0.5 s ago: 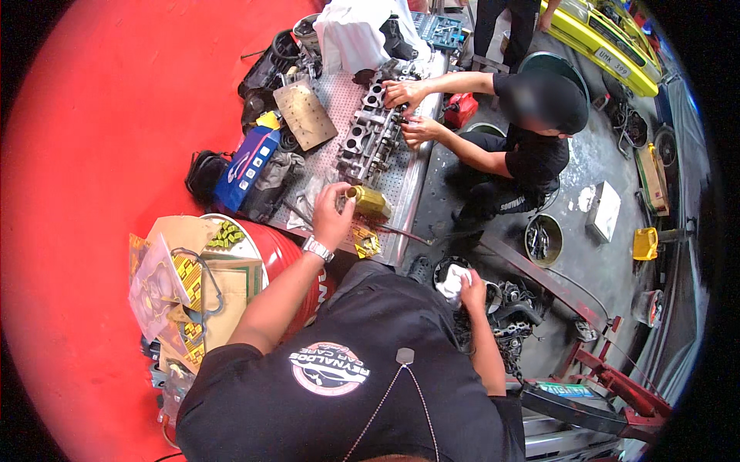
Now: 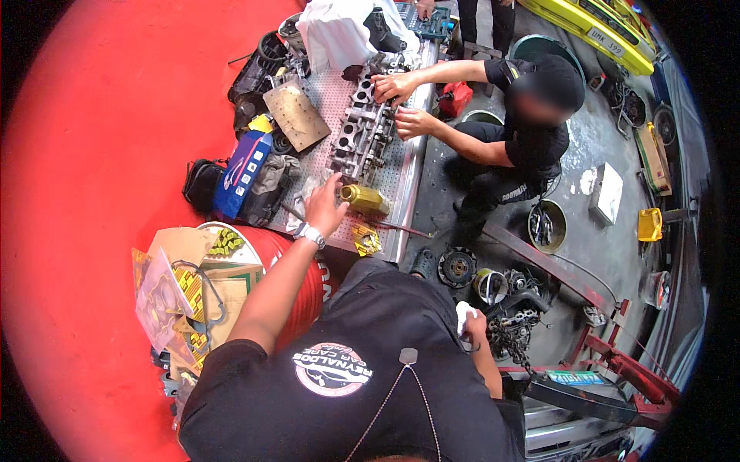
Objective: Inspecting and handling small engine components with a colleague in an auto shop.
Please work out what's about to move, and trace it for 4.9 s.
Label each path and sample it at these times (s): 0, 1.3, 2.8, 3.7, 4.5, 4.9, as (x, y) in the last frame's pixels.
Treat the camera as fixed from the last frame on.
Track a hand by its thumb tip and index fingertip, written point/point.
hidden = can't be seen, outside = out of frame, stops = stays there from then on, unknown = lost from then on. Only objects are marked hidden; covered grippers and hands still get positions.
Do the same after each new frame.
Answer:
white rag: (464, 316) (463, 303) stops
right hand: (467, 311)/(469, 311) (468, 300)/(469, 300) stops

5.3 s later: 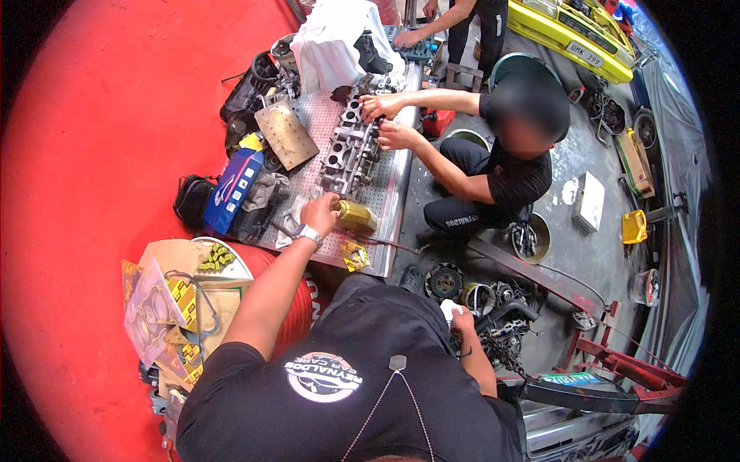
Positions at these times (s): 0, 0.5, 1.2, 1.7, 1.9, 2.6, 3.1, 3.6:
left hand: (335, 214)/(336, 200) (334, 214)/(334, 200) (335, 214)/(335, 200) (335, 214)/(335, 199) (335, 214)/(336, 199) (335, 213)/(335, 199) (334, 213)/(333, 199) (354, 220)/(352, 199)
right hand: (453, 309)/(453, 309) (451, 309)/(452, 309) (452, 309)/(452, 310) (452, 309)/(452, 311) (452, 309)/(452, 311) (453, 308)/(453, 310) (450, 307)/(453, 308) (460, 294)/(461, 294)

